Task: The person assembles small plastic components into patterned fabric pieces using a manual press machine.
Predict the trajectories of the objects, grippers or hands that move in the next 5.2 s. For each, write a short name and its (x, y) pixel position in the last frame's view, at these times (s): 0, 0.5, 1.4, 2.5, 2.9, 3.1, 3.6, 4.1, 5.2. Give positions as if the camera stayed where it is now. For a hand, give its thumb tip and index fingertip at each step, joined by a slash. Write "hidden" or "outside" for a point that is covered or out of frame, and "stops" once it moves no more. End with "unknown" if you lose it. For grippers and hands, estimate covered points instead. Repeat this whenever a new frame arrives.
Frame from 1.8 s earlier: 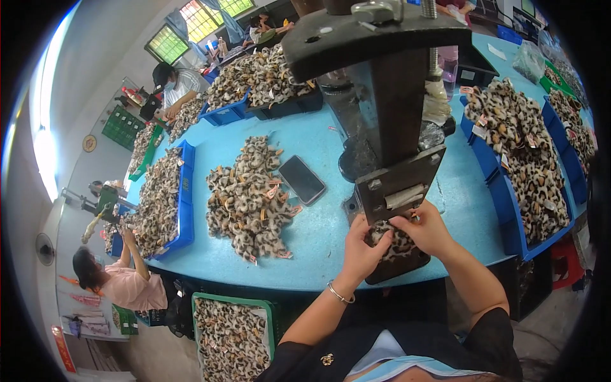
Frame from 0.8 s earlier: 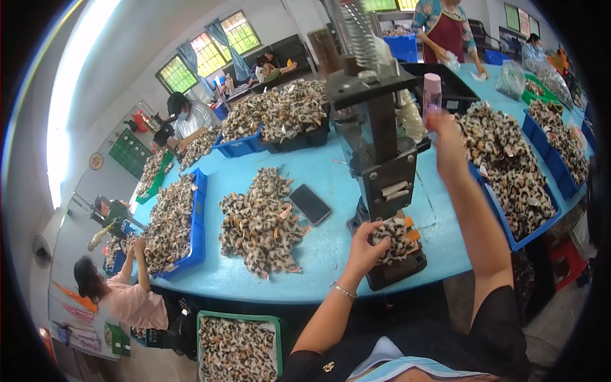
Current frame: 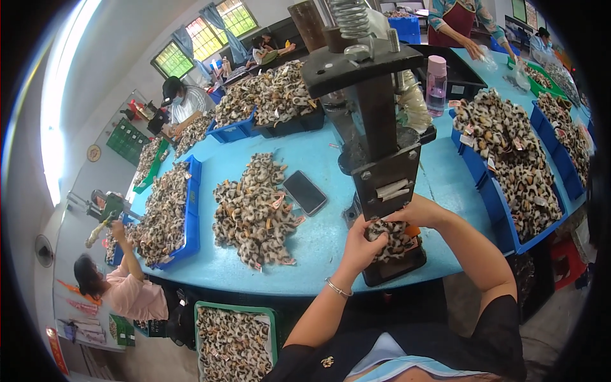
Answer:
left hand: (389, 234)/(380, 221) (387, 233)/(380, 222) (368, 231)/(371, 230) (378, 235)/(381, 234) (374, 225)/(374, 215) (377, 225)/(376, 213) (388, 239)/(382, 229) (387, 244)/(382, 228) (384, 240)/(379, 220)
right hand: (386, 219)/(379, 209) outside/(379, 9) (379, 231)/(381, 226) (395, 249)/(398, 238) (387, 231)/(388, 222) (390, 228)/(390, 225) (393, 221)/(387, 209) (385, 222)/(382, 206) (387, 218)/(389, 212)

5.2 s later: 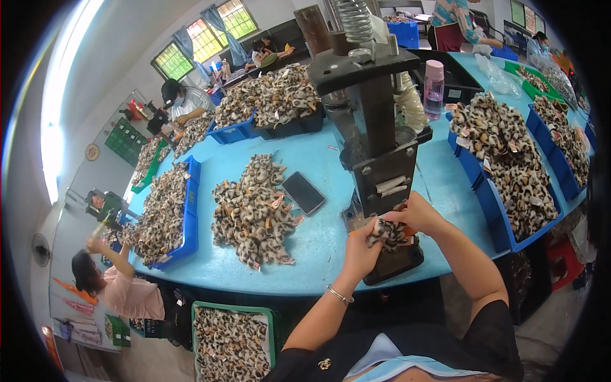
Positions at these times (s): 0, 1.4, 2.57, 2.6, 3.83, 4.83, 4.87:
leopard-print fabric scrunchie: hidden hidden (445, 243) (438, 251) (390, 244) (386, 238) (385, 237)
left hand: (381, 240)/(377, 220) (379, 237)/(372, 215) (415, 259)/(436, 247) (412, 263)/(434, 252) (373, 236)/(381, 233) (391, 231)/(385, 225) (390, 230)/(385, 225)
right hand: (385, 218)/(386, 213) (461, 91)/(448, 79) (460, 225)/(451, 225) (448, 232)/(439, 232) (392, 229)/(391, 227) (389, 227)/(393, 216) (389, 223)/(392, 213)

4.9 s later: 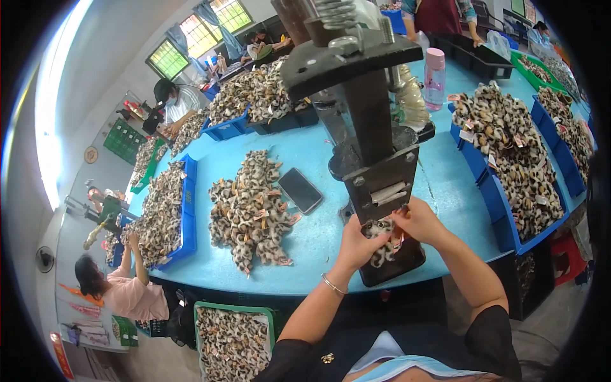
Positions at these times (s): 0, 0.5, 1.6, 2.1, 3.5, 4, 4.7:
leopard-print fabric scrunchie: (384, 240) (389, 237) (400, 227) (395, 232) (381, 241) (382, 241) (378, 282)
leopard-print fabric scrunchie: hidden hidden (220, 217) (417, 263) (438, 212) stops
left hand: (389, 233)/(383, 226) (392, 234)/(381, 220) (412, 239)/(398, 219) (402, 233)/(390, 220) (382, 233)/(370, 220) (373, 234)/(365, 235) (376, 285)/(375, 277)
right hand: (388, 224)/(391, 214) (389, 216)/(395, 217) (228, 205)/(235, 199) (425, 243)/(423, 237) outside (386, 237)/(384, 232) (394, 285)/(388, 276)

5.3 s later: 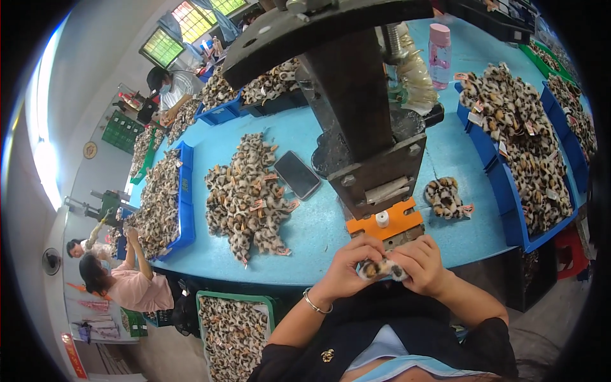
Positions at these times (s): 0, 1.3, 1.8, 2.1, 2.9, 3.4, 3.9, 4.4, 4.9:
leopard-print fabric scrunchie: (382, 269) (389, 231) (391, 228) (391, 224) (387, 224) (388, 244) (394, 270) (390, 239) (390, 228)
left hand: (386, 273)/(379, 262) (389, 225)/(386, 210) (389, 223)/(387, 212) (385, 224)/(381, 210) (368, 213)/(372, 209) (376, 237)/(375, 235) (385, 260)/(384, 260) (375, 225)/(376, 225) (375, 214)/(370, 205)
right hand: (399, 266)/(395, 256) (389, 206)/(382, 192) (399, 196)/(394, 180) outside/(386, 1) (439, 53)/(423, 42) (393, 239)/(396, 225) (394, 278)/(394, 266) (387, 256)/(390, 237) (388, 219)/(392, 201)

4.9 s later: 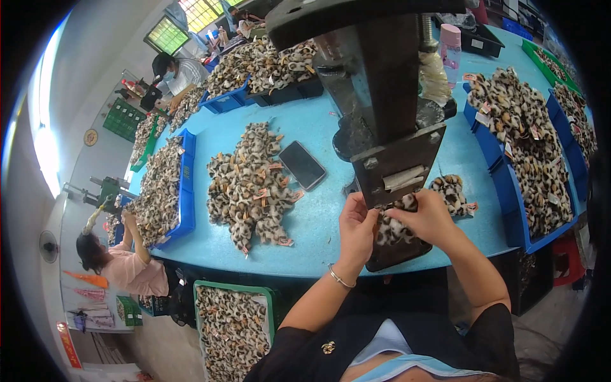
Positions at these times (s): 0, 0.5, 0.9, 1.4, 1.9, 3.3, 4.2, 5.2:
leopard-print fabric scrunchie: (394, 223) (399, 225) (398, 224) (401, 220) (400, 209) hidden hidden hidden
leopard-print fabric scrunchie: (450, 194) (450, 194) (450, 194) (450, 194) (450, 194) (433, 245) (404, 260) (392, 229)
press lever with cream wrapping: (432, 76) (432, 76) (432, 76) (432, 76) (448, 71) (436, 81) stops
left hand: (380, 208)/(375, 198) (376, 216)/(381, 204) (390, 223)/(388, 211) (387, 224)/(390, 210) (383, 219)/(381, 203) (417, 251)/(412, 233) (383, 269)/(394, 261) (382, 227)/(379, 220)
right hand: (394, 213)/(397, 195) (400, 211)/(400, 205) (397, 206)/(399, 193) (406, 184)/(404, 170) outside (435, 241)/(444, 220) (415, 270)/(412, 263) (401, 226)/(400, 212)

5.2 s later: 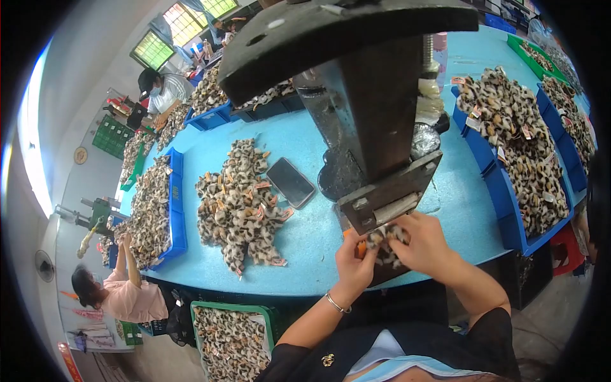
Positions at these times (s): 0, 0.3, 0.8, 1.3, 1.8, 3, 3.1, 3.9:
leopard-print fabric scrunchie: (387, 244) (394, 243) (392, 238) (393, 238) (391, 221) (325, 251) (317, 250) (230, 215)
press lever with cream wrapping: (430, 97) (430, 97) (430, 97) (430, 97) (419, 55) (392, 36) stops
left hand: (376, 242)/(372, 236) (372, 231)/(372, 223) (387, 235)/(382, 225) (389, 234)/(383, 223) (386, 228)/(375, 212) (314, 227)/(314, 212) (296, 235)/(296, 220) (215, 214)/(203, 208)
right hand: (395, 240)/(394, 226) (389, 227)/(386, 213) (393, 225)/(388, 207) (384, 220)/(381, 205) outside (351, 263)/(354, 249) (359, 269)/(360, 254) (549, 204)/(555, 196)

